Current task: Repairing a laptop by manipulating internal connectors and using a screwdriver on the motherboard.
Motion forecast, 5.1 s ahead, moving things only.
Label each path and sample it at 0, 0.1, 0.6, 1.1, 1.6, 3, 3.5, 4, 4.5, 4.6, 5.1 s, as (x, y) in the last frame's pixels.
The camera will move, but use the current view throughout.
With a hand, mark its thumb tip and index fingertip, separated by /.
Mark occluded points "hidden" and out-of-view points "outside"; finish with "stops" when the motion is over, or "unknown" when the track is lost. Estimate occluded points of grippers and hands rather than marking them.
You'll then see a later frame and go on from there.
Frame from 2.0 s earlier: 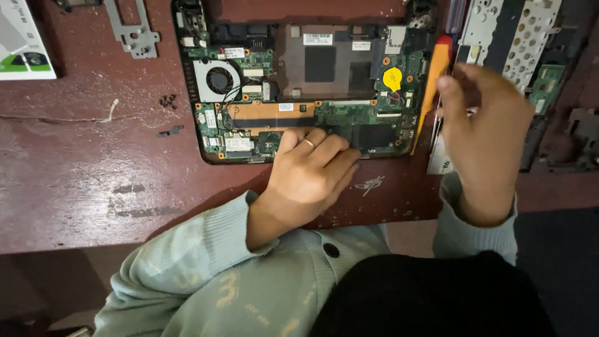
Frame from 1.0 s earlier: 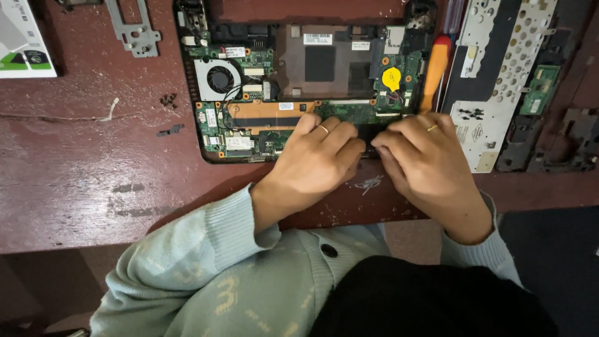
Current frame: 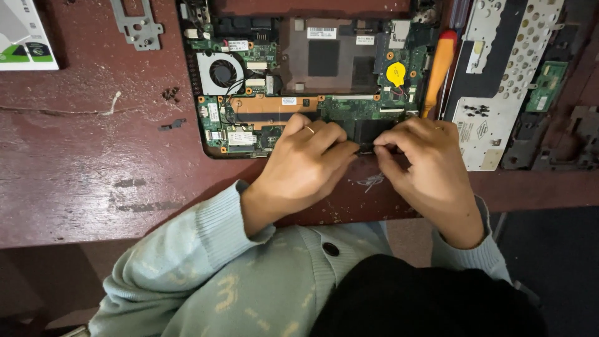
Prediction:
right hand: (378, 147)/(376, 146) (378, 148)/(377, 147) (376, 149)/(374, 142) (375, 148)/(374, 141) (365, 151)/(371, 142) (381, 146)/(379, 139) (382, 148)/(380, 142) (381, 151)/(377, 143) (373, 151)/(370, 141) stops

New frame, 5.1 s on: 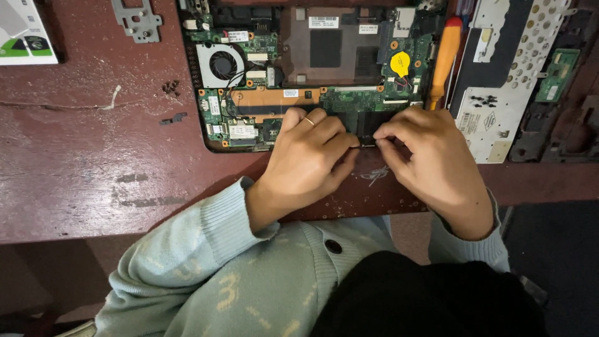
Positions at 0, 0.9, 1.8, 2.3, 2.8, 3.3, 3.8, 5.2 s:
orange screwdriver with red cap: (441, 72) (439, 74) (451, 190) (447, 183) (452, 179) (489, 183) (508, 196) (504, 218)
left hand: (356, 147)/(352, 147) (354, 143)/(353, 151) (355, 144)/(356, 149) (355, 143)/(354, 149) (354, 141)/(353, 149) (357, 146)/(358, 142) (375, 166)/(378, 155) (370, 178)/(375, 175)
right hand: (378, 143)/(376, 137) (440, 76)/(458, 62) (428, 188)/(455, 177) (423, 179)/(450, 169) (432, 177)/(457, 167) (515, 185)/(512, 174) (506, 194)/(531, 189) (509, 222)/(527, 210)

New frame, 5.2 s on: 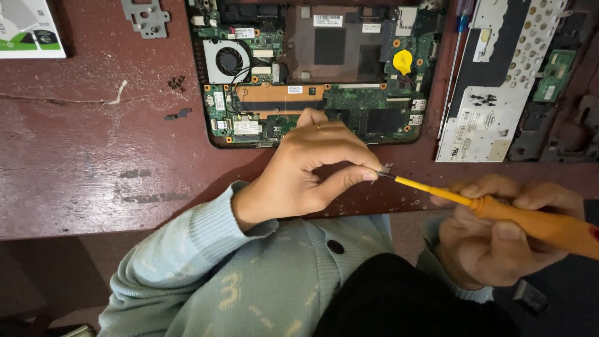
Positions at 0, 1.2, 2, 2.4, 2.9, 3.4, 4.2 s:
orange screwdriver with red cap: (505, 213) (505, 235) (489, 227) (470, 201) (440, 189) (418, 185) (408, 177)
left hand: (375, 174)/(380, 172) (377, 174)/(375, 171) (375, 159)/(376, 141) (362, 154)/(361, 133) (367, 143)/(360, 142) (366, 138)/(356, 143) (404, 193)/(415, 164)
right hand: (510, 218)/(527, 206) (498, 236)/(530, 231) (491, 232)/(522, 220) (452, 190)/(488, 190) (419, 180)/(447, 172) (395, 175)/(425, 165) (392, 196)/(447, 200)

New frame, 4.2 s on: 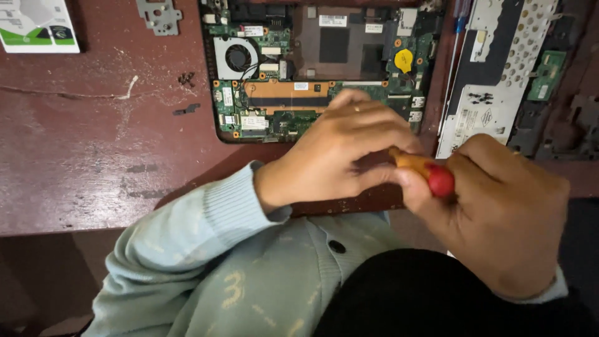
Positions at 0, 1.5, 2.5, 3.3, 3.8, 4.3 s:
orange screwdriver with red cap: (412, 164) (413, 162) (393, 178) (442, 95) (439, 86) (439, 86)
left hand: (408, 181)/(419, 150) (403, 190)/(421, 158) (361, 146)/(379, 83) (364, 146)/(378, 89) (368, 123)/(379, 104) (371, 129)/(369, 136)
right hand: (397, 181)/(450, 186) (405, 178)/(445, 180) (395, 196)/(386, 201) (460, 65)/(460, 53) (392, 136)/(391, 132) (390, 135)/(387, 133)

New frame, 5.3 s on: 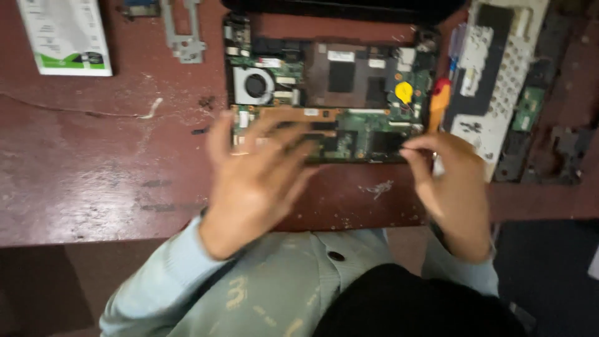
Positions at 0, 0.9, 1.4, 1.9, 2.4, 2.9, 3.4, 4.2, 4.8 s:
small flat black bracket: (200, 131) (207, 129) hidden hidden hidden (293, 164) (277, 158) (280, 162) hidden
left hand: (318, 172)/(310, 147) (167, 116)/(168, 137) (270, 144)/(267, 153) (272, 151)/(265, 160) (275, 156)/(269, 163) (271, 157)/(267, 162) (254, 162)/(251, 152) (263, 162)/(261, 160) (186, 116)/(185, 110)
right hand: (407, 151)/(405, 149) (330, 110)/(335, 107) (360, 143)/(361, 141) (340, 159)/(344, 155) (325, 160)/(328, 158) (303, 166)/(300, 157) (283, 159)/(283, 156) (281, 159)/(282, 159) (303, 143)/(307, 140)

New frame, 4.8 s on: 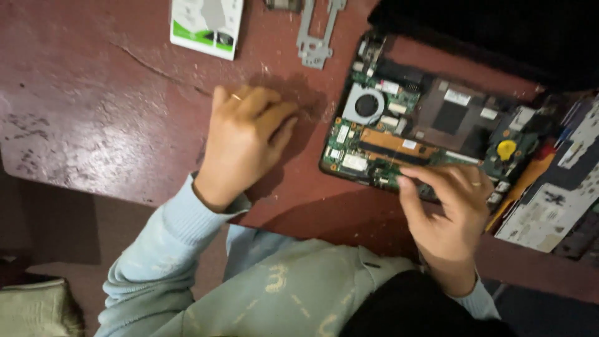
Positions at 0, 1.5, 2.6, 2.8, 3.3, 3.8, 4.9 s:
orange screwdriver with red cap: (524, 183) outside (584, 289) outside (473, 232) (429, 228) (475, 206)
left hand: (290, 115)/(292, 110) (492, 158)/(494, 165) (493, 163)/(501, 159) (474, 165)/(479, 161) (348, 175)/(346, 158) (359, 182)/(358, 171) (362, 180)/(364, 171)
right hand: (401, 175)/(404, 172) outside (576, 291)/(570, 273) outside (462, 228)/(485, 221) (415, 220)/(433, 218) (481, 198)/(488, 192)

